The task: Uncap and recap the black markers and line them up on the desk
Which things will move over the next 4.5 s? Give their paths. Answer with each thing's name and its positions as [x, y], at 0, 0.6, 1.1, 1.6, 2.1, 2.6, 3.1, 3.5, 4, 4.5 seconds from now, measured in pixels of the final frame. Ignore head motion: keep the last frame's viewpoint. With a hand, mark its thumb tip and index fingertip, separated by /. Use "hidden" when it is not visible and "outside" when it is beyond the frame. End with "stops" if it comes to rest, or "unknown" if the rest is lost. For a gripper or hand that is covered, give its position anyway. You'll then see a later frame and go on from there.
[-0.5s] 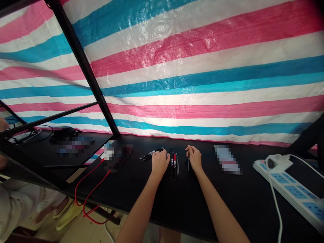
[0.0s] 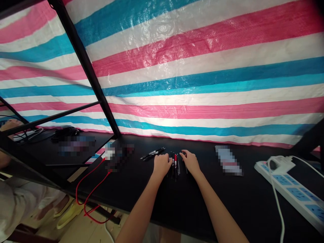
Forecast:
black marker: [151, 156] [159, 151] [165, 153] [172, 153] [172, 153] [165, 150] [167, 165] stops
black marker: [151, 153] [151, 153] [151, 153] [151, 153] [151, 153] [151, 153] [151, 153] [155, 152] [166, 152] [173, 154]
thin pen refill: hidden hidden hidden hidden [182, 149] [187, 155] [183, 164] stops
left hand: [172, 158]/[168, 160] [161, 154]/[159, 152] [162, 155]/[161, 152] [172, 155]/[173, 154] [171, 155]/[170, 154] [166, 153]/[164, 155] [170, 159]/[166, 163] [159, 155]/[155, 150] [162, 154]/[161, 154] [171, 155]/[171, 155]
right hand: [181, 153]/[181, 151] [180, 155]/[178, 154] [179, 155]/[177, 155] [181, 148]/[179, 154] [190, 146]/[186, 146] [194, 144]/[191, 149] [182, 152]/[180, 154] [181, 154]/[180, 153] [185, 152]/[181, 150] [182, 148]/[178, 148]

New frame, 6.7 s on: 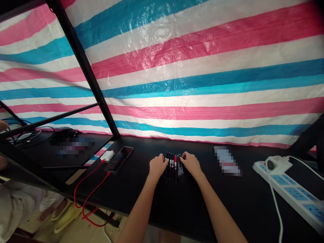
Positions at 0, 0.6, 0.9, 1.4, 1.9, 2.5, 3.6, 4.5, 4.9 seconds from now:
black marker: [165, 165] [165, 165] [164, 161] [168, 152] [172, 154] [173, 155] [165, 151] [162, 149] [156, 155]
thin pen refill: [183, 164] [183, 164] [185, 162] [186, 156] [187, 148] [188, 150] hidden hidden hidden
left hand: [166, 159]/[163, 161] [165, 159]/[162, 160] [163, 158]/[160, 160] [167, 155]/[165, 156] [170, 156]/[169, 157] [171, 156]/[169, 158] [163, 152]/[162, 154] [161, 150]/[159, 152] [155, 156]/[155, 156]
right hand: [182, 157]/[183, 159] [185, 159]/[186, 159] [187, 160]/[188, 159] [187, 149]/[185, 152] [194, 145]/[190, 146] [196, 145]/[192, 148] [184, 155]/[182, 157] [181, 159]/[182, 158] [181, 160]/[182, 158]

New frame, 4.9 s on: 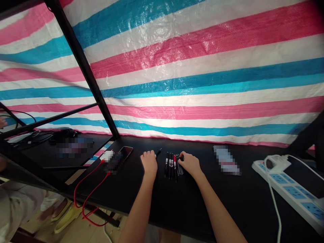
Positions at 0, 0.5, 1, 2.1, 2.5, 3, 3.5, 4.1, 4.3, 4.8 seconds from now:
black marker: [166, 165] [166, 163] [166, 161] [171, 155] [173, 156] [174, 156] [171, 154] [158, 154] [157, 154] [148, 160]
thin pen refill: [181, 167] [181, 167] [181, 165] [186, 154] [187, 150] [187, 151] [179, 150] hidden hidden hidden
left hand: [155, 155]/[154, 156] [167, 159]/[164, 159] [165, 160]/[163, 160] [171, 157]/[170, 159] [172, 158]/[172, 159] [173, 158]/[173, 159] [170, 156]/[170, 156] [156, 156]/[155, 156] [155, 155]/[155, 154] [169, 161]/[166, 161]
right hand: [180, 159]/[181, 158] [183, 159]/[184, 159] [183, 160]/[185, 160] [189, 148]/[189, 148] [195, 144]/[195, 146] [194, 144]/[196, 145] [180, 151]/[180, 153] [181, 153]/[180, 157] [180, 156]/[182, 159] [179, 159]/[182, 159]

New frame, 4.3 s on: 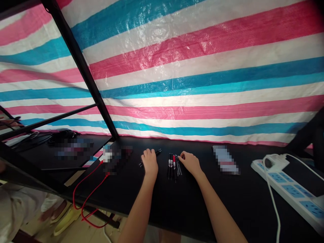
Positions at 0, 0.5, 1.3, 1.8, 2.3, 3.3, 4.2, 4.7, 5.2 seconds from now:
black marker: [169, 167] [169, 166] [168, 153] [171, 155] [171, 156] [172, 155] [158, 155] [148, 163] [148, 163]
black marker: [156, 155] [147, 161] stops
thin pen refill: [180, 167] [179, 166] [186, 168] [187, 160] [185, 150] [181, 151] hidden hidden hidden
left hand: [155, 155]/[154, 154] [168, 162]/[165, 161] [168, 155]/[168, 154] [170, 157]/[171, 156] [171, 157]/[172, 156] [171, 157]/[172, 156] [155, 156]/[156, 154] [170, 160]/[167, 160] [170, 162]/[167, 161]
right hand: [179, 157]/[182, 159] [179, 159]/[181, 159] [185, 161]/[186, 162] [186, 159]/[187, 160] [193, 146]/[190, 148] [187, 147]/[184, 148] [178, 160]/[179, 160] [177, 161]/[179, 160] [180, 161]/[180, 161]

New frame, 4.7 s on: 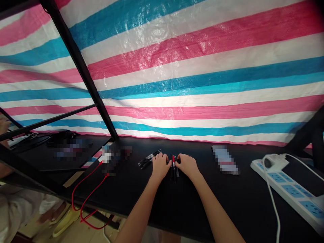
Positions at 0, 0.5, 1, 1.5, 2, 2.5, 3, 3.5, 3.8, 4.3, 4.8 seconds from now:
black marker: [171, 166] [168, 163] [169, 156] [171, 154] [172, 155] [171, 154] [165, 154] [160, 155] [160, 155] hidden hidden
red and black marker: [174, 167] [174, 167] [174, 167] [174, 167] [174, 167] [174, 167] [174, 167] [174, 167] [174, 167] [169, 163] [170, 157]
thin pen refill: [178, 168] [178, 167] [179, 158] [185, 148] [185, 150] [178, 149] hidden hidden hidden hidden hidden
thin pen refill: [177, 170] [177, 170] [177, 170] [177, 170] [177, 170] [177, 170] [177, 170] [179, 167] [180, 164] [181, 159] [183, 152]
left hand: [170, 160]/[167, 161] [170, 162]/[167, 161] [168, 158]/[167, 158] [170, 157]/[170, 156] [171, 157]/[172, 157] [171, 156]/[171, 155] [165, 157]/[164, 157] [156, 157]/[158, 153] [155, 158]/[159, 152] [171, 164]/[167, 164] [171, 159]/[170, 159]
right hand: [176, 161]/[179, 160] [179, 162]/[179, 161] [179, 158]/[180, 161] [189, 145]/[186, 147] [189, 145]/[186, 149] [178, 152]/[178, 151] [174, 161]/[174, 162] [176, 161]/[178, 158] [180, 160]/[182, 161] [183, 160]/[184, 160] [185, 148]/[183, 151]

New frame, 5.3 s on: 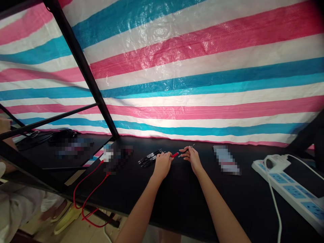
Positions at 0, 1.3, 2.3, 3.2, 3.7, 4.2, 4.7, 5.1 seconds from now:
red and black marker: [172, 156] [168, 153] [159, 158] [161, 159] [169, 157] [163, 155] [169, 165] [169, 165]
thin pen refill: [186, 151] [173, 151] hidden hidden hidden [187, 155] [174, 167] [171, 167]
left hand: [173, 158]/[172, 158] [168, 155]/[168, 154] [159, 158]/[157, 158] [161, 157]/[159, 157] [171, 158]/[169, 156] [166, 154]/[165, 157] [163, 156]/[163, 153] [158, 158]/[156, 156]
right hand: [188, 145]/[186, 149] [173, 155]/[170, 152] [177, 157]/[174, 160] [176, 153]/[173, 156] [175, 150]/[171, 151] [195, 144]/[191, 149] [174, 152]/[174, 155] [173, 156]/[172, 155]

